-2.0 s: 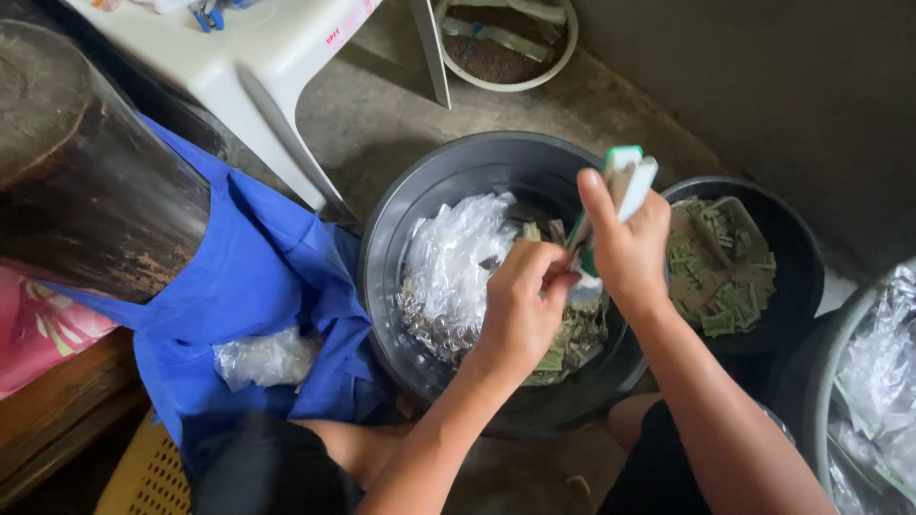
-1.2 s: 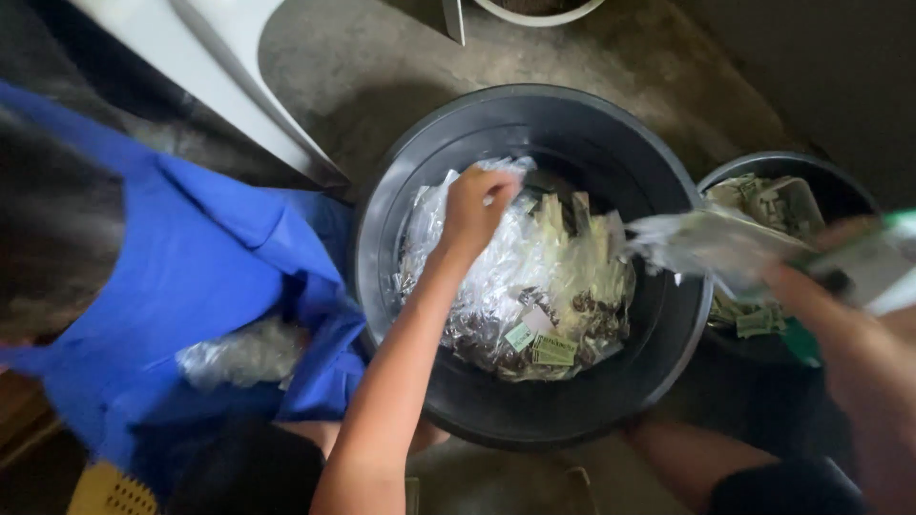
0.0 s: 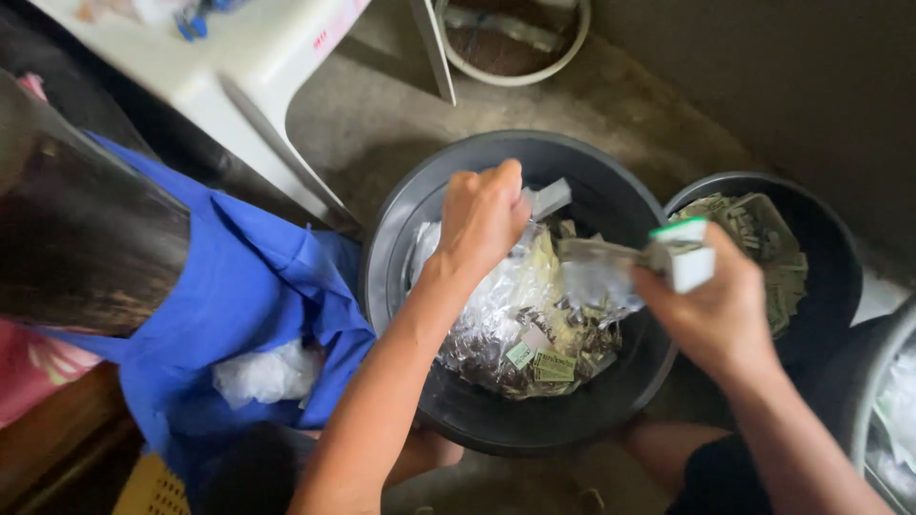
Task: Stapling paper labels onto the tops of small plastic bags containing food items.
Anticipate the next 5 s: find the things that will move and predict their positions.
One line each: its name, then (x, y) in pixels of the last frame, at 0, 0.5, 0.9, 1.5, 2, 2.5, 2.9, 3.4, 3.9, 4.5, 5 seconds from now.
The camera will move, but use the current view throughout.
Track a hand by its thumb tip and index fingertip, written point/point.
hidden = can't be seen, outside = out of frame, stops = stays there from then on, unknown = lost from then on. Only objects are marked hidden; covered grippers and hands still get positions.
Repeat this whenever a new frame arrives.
green and white stapler: (678, 255) (665, 236) (659, 229) (687, 241) (678, 248) (667, 222) (666, 220) (631, 222) (651, 237) (639, 273) (664, 278)
paper label with clear food bags attached: (601, 272) (596, 265) (601, 277) (601, 294) (579, 286) (597, 315) (586, 315) (597, 321) (603, 329) (562, 302) (574, 300)
small clear food bag: (535, 205) (569, 207) (613, 228) (602, 296) (572, 288) (596, 320) (582, 319) (600, 329) (606, 338) (558, 310) (570, 308)
left hand: (505, 198)/(502, 206) (547, 210)/(539, 190) (608, 286)/(589, 257) (601, 254)/(624, 255) (595, 276)/(570, 217) (614, 294)/(600, 283) (577, 289)/(564, 284) (593, 302)/(580, 294) (595, 309)/(584, 304) (542, 290)/(508, 274) (599, 348)/(533, 266)
right hand: (640, 271)/(656, 256) (634, 260)/(662, 246) (623, 248)/(646, 230) (613, 269)/(634, 248) (602, 273)/(632, 252) (641, 205)/(648, 233) (638, 191)/(647, 231) (600, 198)/(617, 241) (617, 210)/(636, 255) (588, 297)/(609, 282) (610, 304)/(639, 286)

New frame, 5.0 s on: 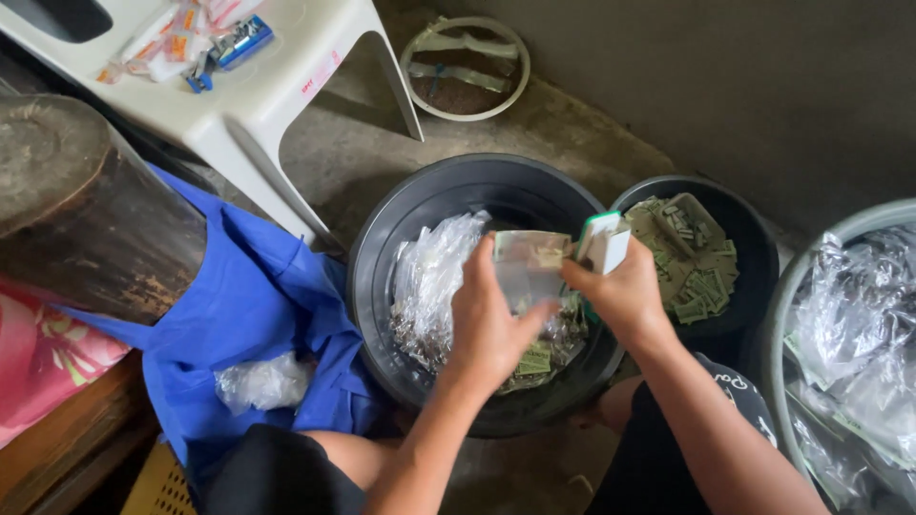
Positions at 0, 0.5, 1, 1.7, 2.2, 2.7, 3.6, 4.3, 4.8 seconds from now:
green and white stapler: (601, 246) (574, 250) (587, 252) (586, 248) (656, 254) (652, 253) (646, 250) (631, 241) (660, 240)
paper label with clear food bags attached: (530, 267) (525, 271) (532, 276) (537, 286) (587, 321) outside hidden hidden hidden
small clear food bag: (527, 275) (525, 278) (529, 282) (536, 290) (580, 327) hidden hidden hidden hidden
green printed paper label: (534, 359) (534, 359) (534, 359) (534, 359) (534, 359) (534, 359) (534, 359) (519, 329) (596, 226)
left hand: (549, 295)/(491, 236) (501, 271)/(490, 262) (546, 297)/(528, 272) (536, 297)/(527, 243) (576, 389)/(563, 360) (489, 400)/(492, 380) (510, 328)/(515, 336) (511, 333)/(501, 325) (578, 247)/(574, 235)
right hand: (561, 273)/(583, 256) (563, 266)/(572, 248) (544, 279)/(565, 272) (557, 273)/(576, 262) (631, 280)/(650, 268) outside (604, 254)/(622, 235) (607, 258)/(612, 250) (639, 277)/(616, 248)

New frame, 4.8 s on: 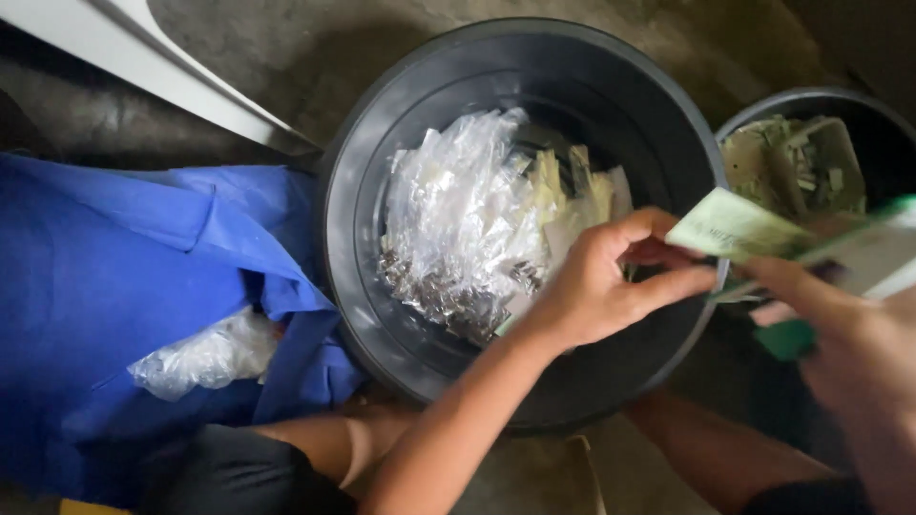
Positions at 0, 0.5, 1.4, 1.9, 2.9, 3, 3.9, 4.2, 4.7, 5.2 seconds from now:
green and white stapler: (844, 272) (870, 329) outside outside (883, 310) (905, 316) (757, 218) (858, 227) (883, 306) (885, 324)
green printed paper label: (737, 229) (791, 266) (747, 274) (769, 277) (749, 345) (746, 346) (662, 329) (631, 278) (797, 252) (762, 277)
small clear food bag: hidden hidden hidden (452, 173) (698, 402) (720, 430) (663, 376) (611, 331) (726, 273) (697, 288)
left hand: (706, 282)/(703, 253) (487, 220)/(468, 208) (469, 185)/(479, 185) (450, 193)/(461, 188) (746, 363)/(798, 381) (676, 353)/(809, 423) (685, 334)/(659, 332) (626, 283)/(604, 285) (439, 158)/(429, 174) (425, 217)/(425, 212)
right hand: (773, 313)/(753, 263) (837, 288)/(866, 274) (812, 309)/(851, 288) (836, 304)/(902, 292) (715, 323)/(776, 294) (725, 327)/(786, 294) (743, 162)/(730, 219) (755, 212)/(765, 216) (847, 276)/(859, 248) (817, 295)/(842, 258)

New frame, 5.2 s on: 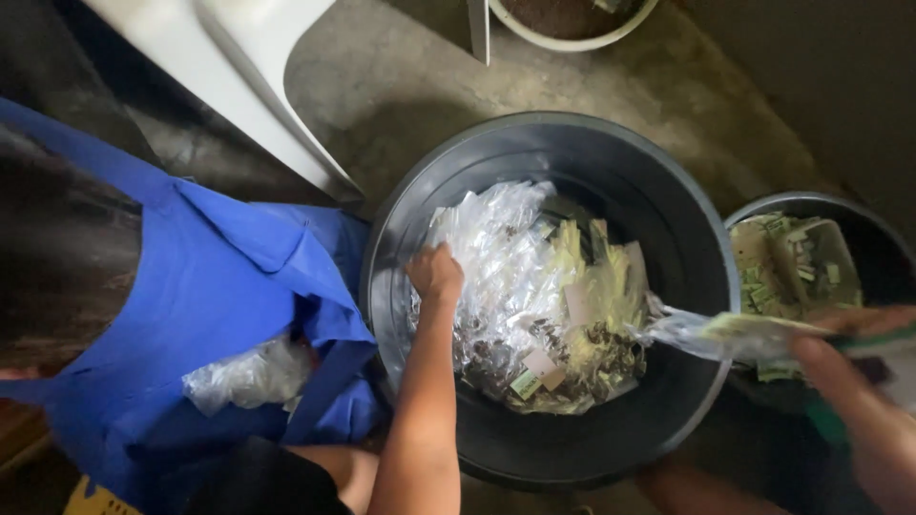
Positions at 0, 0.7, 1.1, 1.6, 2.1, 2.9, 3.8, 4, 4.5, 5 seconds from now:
green and white stapler: (866, 372) (692, 286) (838, 252) (797, 276) (748, 272) (778, 291) (790, 310) (731, 306) (788, 355) (831, 332)
green printed paper label: (759, 328) (606, 292) (703, 242) (681, 271) (653, 277) (686, 291) (666, 307) (656, 297) (675, 330) (685, 337)
small clear food bag: (701, 333) (617, 330) (668, 287) (669, 319) (659, 314) (666, 334) (679, 357) (663, 338) (664, 367) (648, 360)
small clear food bag: (437, 250) (509, 259) (531, 225) (629, 222) (637, 253) (680, 305) (614, 329) (643, 343) (685, 351) (680, 354)
left hand: (448, 260)/(448, 256) (510, 244)/(499, 237) (563, 261)/(532, 247) (611, 213)/(597, 202) (627, 264)/(599, 263) (673, 300)/(643, 273) (621, 305)/(615, 281) (656, 324)/(651, 299) (732, 349)/(717, 323) (679, 384)/(661, 313)
right hand: (806, 344)/(826, 314) (639, 305)/(682, 284) (748, 273)/(809, 255) (725, 290)/(783, 278) (702, 293)/(756, 285) (701, 306)/(748, 286) (720, 327)/(776, 313) (703, 311)/(743, 286) (708, 335)/(749, 323) (712, 333)/(754, 325)

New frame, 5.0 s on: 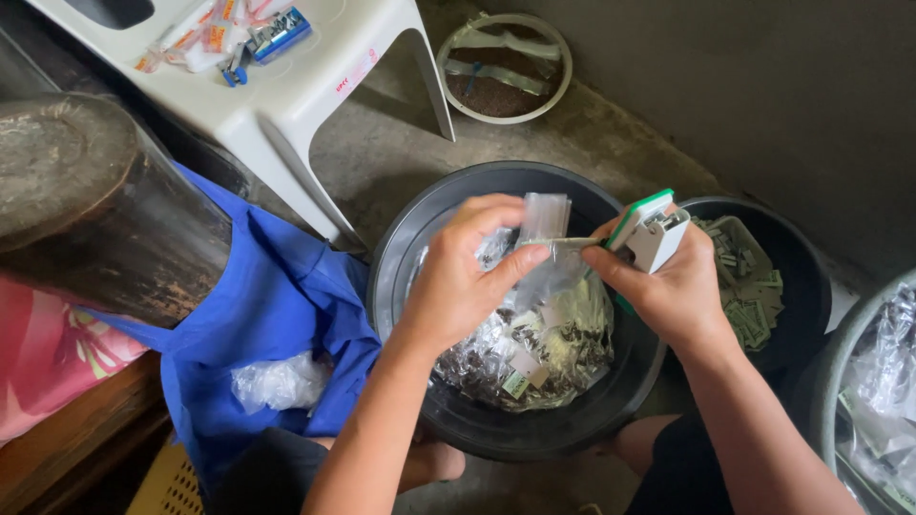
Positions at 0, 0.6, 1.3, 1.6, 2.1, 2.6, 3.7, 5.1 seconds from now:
green and white stapler: (647, 233) (642, 236) (626, 220) (693, 215) (734, 271) (733, 285) (661, 226) (638, 226)
green printed paper label: (558, 243) (561, 251) (581, 277) (572, 268) (664, 249) (678, 248) (591, 242) (566, 269)
small clear food bag: (555, 278) (558, 286) (588, 310) (562, 308) (626, 274) (628, 278) (582, 287) (570, 314)
small clear food bag: (541, 236) (547, 283) (585, 310) (560, 308) (622, 266) (625, 272) (579, 286) (567, 314)
small clear food bag: hidden hidden hidden hidden hidden (436, 282) (581, 268) (566, 309)
left hand: (542, 250)/(529, 219) (539, 266)/(541, 248) (588, 284)/(577, 273) (553, 279)/(563, 271) (492, 216)/(500, 226) (452, 283)/(450, 297) (590, 233)/(605, 231) (567, 273)/(561, 266)
right hand: (587, 251)/(608, 240) (588, 255)/(601, 241) (605, 189)/(613, 227) (668, 185)/(650, 219) (689, 272)/(711, 249) (702, 265)/(712, 252) (597, 244)/(618, 231) (606, 202)/(608, 210)

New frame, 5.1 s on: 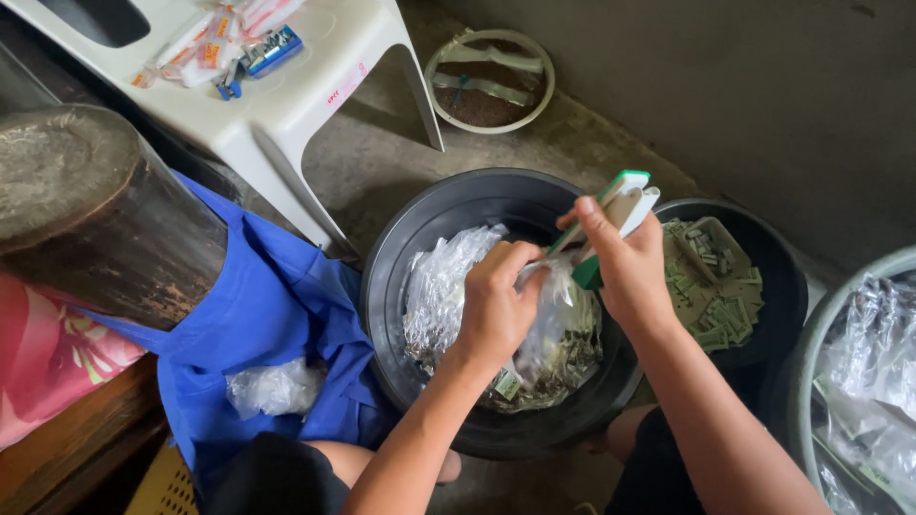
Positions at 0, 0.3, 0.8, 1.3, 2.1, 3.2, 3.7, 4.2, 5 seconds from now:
green and white stapler: (613, 222) (597, 231) (589, 227) (648, 233) (543, 275) (533, 288) (531, 286) (544, 250) (519, 236)
green printed paper label: (547, 265) (541, 258) (549, 286) (526, 351) hidden hidden hidden hidden hidden
small clear food bag: (552, 308) (541, 297) (569, 325) (524, 405) hidden hidden hidden hidden hidden
small clear food bag: (550, 308) (541, 297) (569, 325) (524, 405) hidden hidden hidden hidden hidden
small clear food bag: (548, 303) (538, 293) (569, 323) (524, 400) hidden hidden hidden hidden hidden
left hand: (548, 269)/(542, 262) (531, 265)/(526, 258) (562, 290)/(552, 281) (530, 361)/(516, 337) (486, 238)/(496, 250) (527, 254)/(498, 238) (514, 253)/(479, 229) (501, 241)/(501, 246) (486, 224)/(457, 181)
right hand: (581, 200)/(585, 208) (569, 221)/(562, 194) (562, 206)/(579, 239) (642, 201)/(644, 235) (545, 284)/(549, 250) (522, 257)/(520, 286) (522, 275)/(525, 290) (533, 271)/(540, 243) (544, 321)/(526, 304)

